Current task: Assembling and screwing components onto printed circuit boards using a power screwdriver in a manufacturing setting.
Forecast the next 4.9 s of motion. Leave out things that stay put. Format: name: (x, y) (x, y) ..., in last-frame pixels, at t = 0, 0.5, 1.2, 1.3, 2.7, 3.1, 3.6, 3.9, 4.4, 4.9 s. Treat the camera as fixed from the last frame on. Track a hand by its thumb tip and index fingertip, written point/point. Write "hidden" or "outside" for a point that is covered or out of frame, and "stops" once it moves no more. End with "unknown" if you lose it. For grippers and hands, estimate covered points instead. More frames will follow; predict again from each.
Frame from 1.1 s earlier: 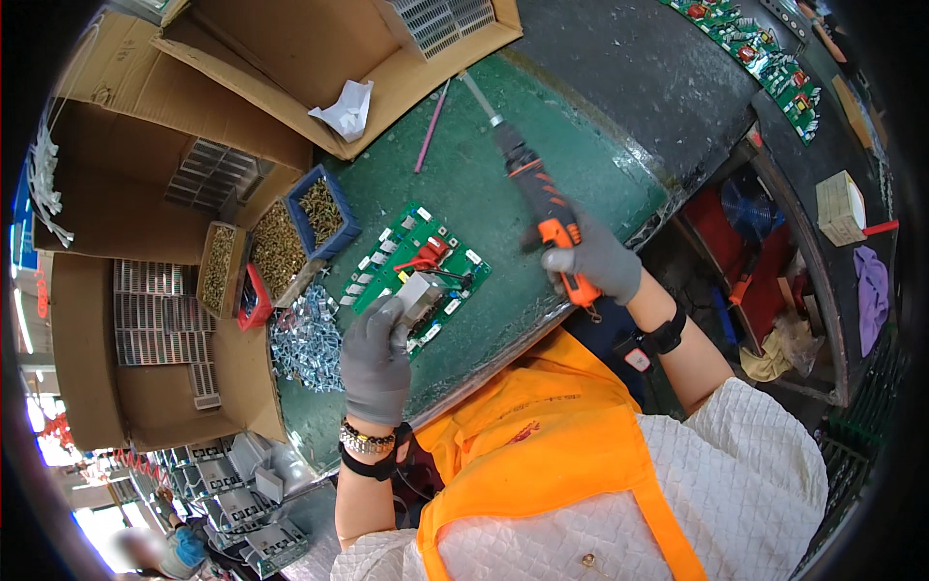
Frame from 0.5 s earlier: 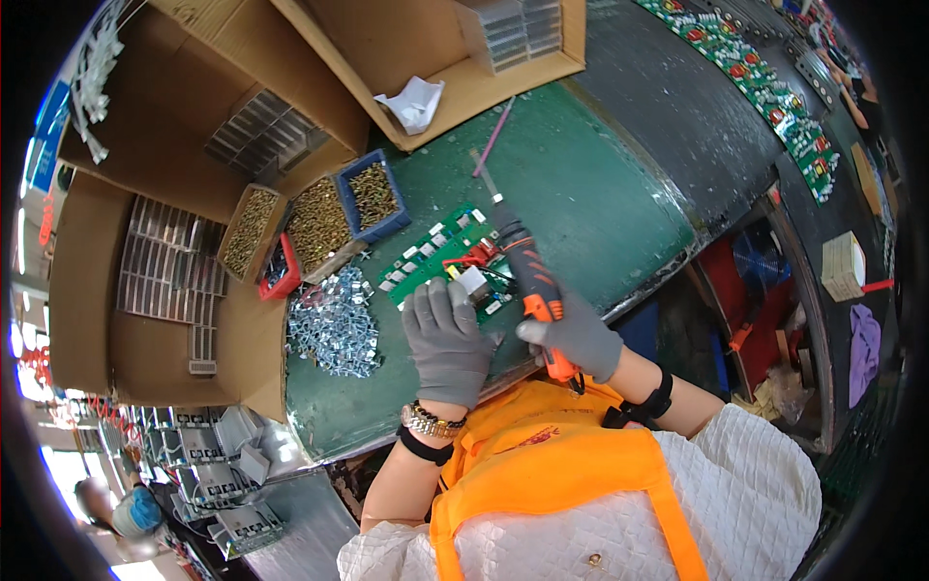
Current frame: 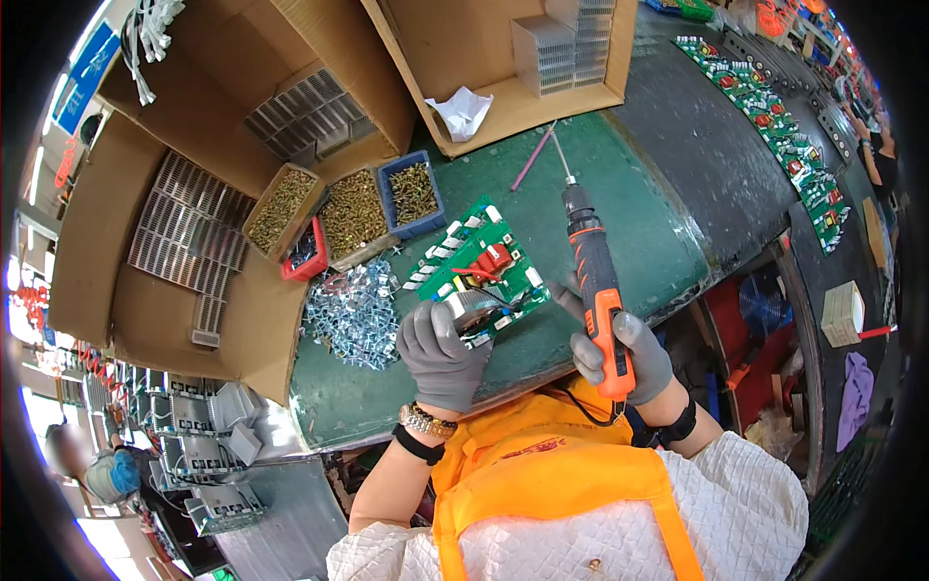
orange and black power screwdriver: (597, 283) (619, 292) (571, 354) (571, 350) (562, 352) (593, 307) (536, 224) (531, 216) (516, 213) (510, 222)
green circuit board with heat sink: (479, 279) (502, 308) (440, 255) (441, 254) (440, 254) (446, 259) (430, 260) stops
left hand: (485, 336)/(446, 299) (491, 356)/(467, 280) (428, 275)/(413, 207) (426, 275)/(412, 206) (430, 278)/(414, 210) (440, 284)/(422, 210) (360, 236)/(358, 215) (368, 231)/(366, 227) (340, 177)/(350, 186) (347, 122)/(366, 135)
right hand: (624, 318)/(576, 286) (650, 309)/(600, 287) (578, 416)/(573, 352) (578, 415)/(572, 352) (572, 426)/(569, 365) (575, 386)/(585, 304) (528, 296)/(524, 235) (525, 291)/(524, 231) (524, 289)/(518, 223) (524, 290)/(519, 217)

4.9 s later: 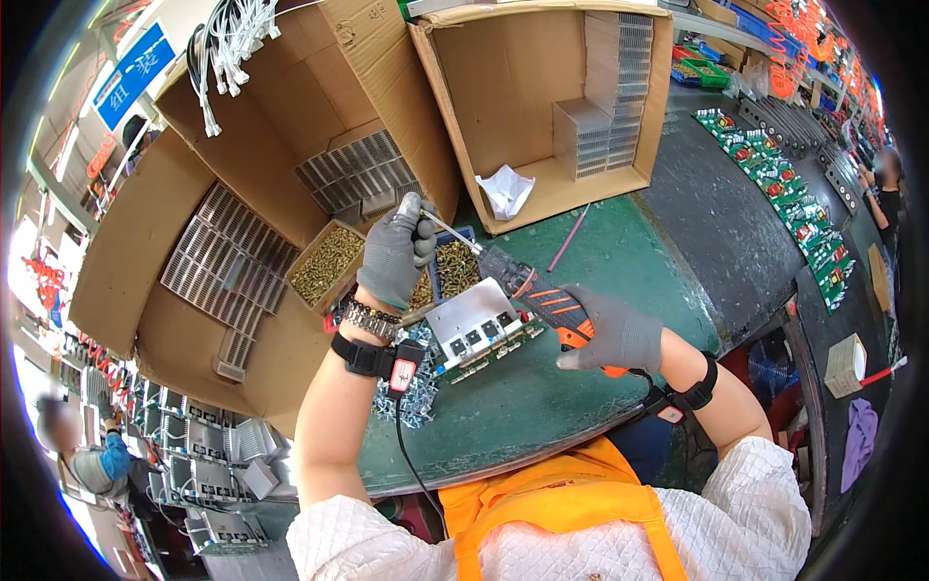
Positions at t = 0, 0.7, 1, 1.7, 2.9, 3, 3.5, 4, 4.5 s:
orange and black power screwdriver: (552, 304) (549, 302) (553, 304) (570, 440) (532, 458) (510, 466) (545, 454) (545, 447) (552, 440)
small brass screw: (420, 211) (427, 204) (434, 204) (470, 343) hidden hidden hidden hidden hidden
left hand: (410, 196)/(426, 211) (418, 192)/(434, 200) (424, 191)/(443, 201) (480, 338)/(486, 282) (495, 329)/(499, 288) (495, 327)/(488, 284) (490, 319)/(486, 309) (485, 328)/(486, 295) (493, 321)/(484, 277)
right hand: (562, 364)/(558, 298) (560, 362)/(554, 298) (564, 368)/(554, 307) (576, 502)/(576, 434) (519, 524)/(532, 463) (514, 531)/(514, 463) (546, 515)/(549, 453) (544, 509)/(551, 451) (556, 496)/(555, 454)

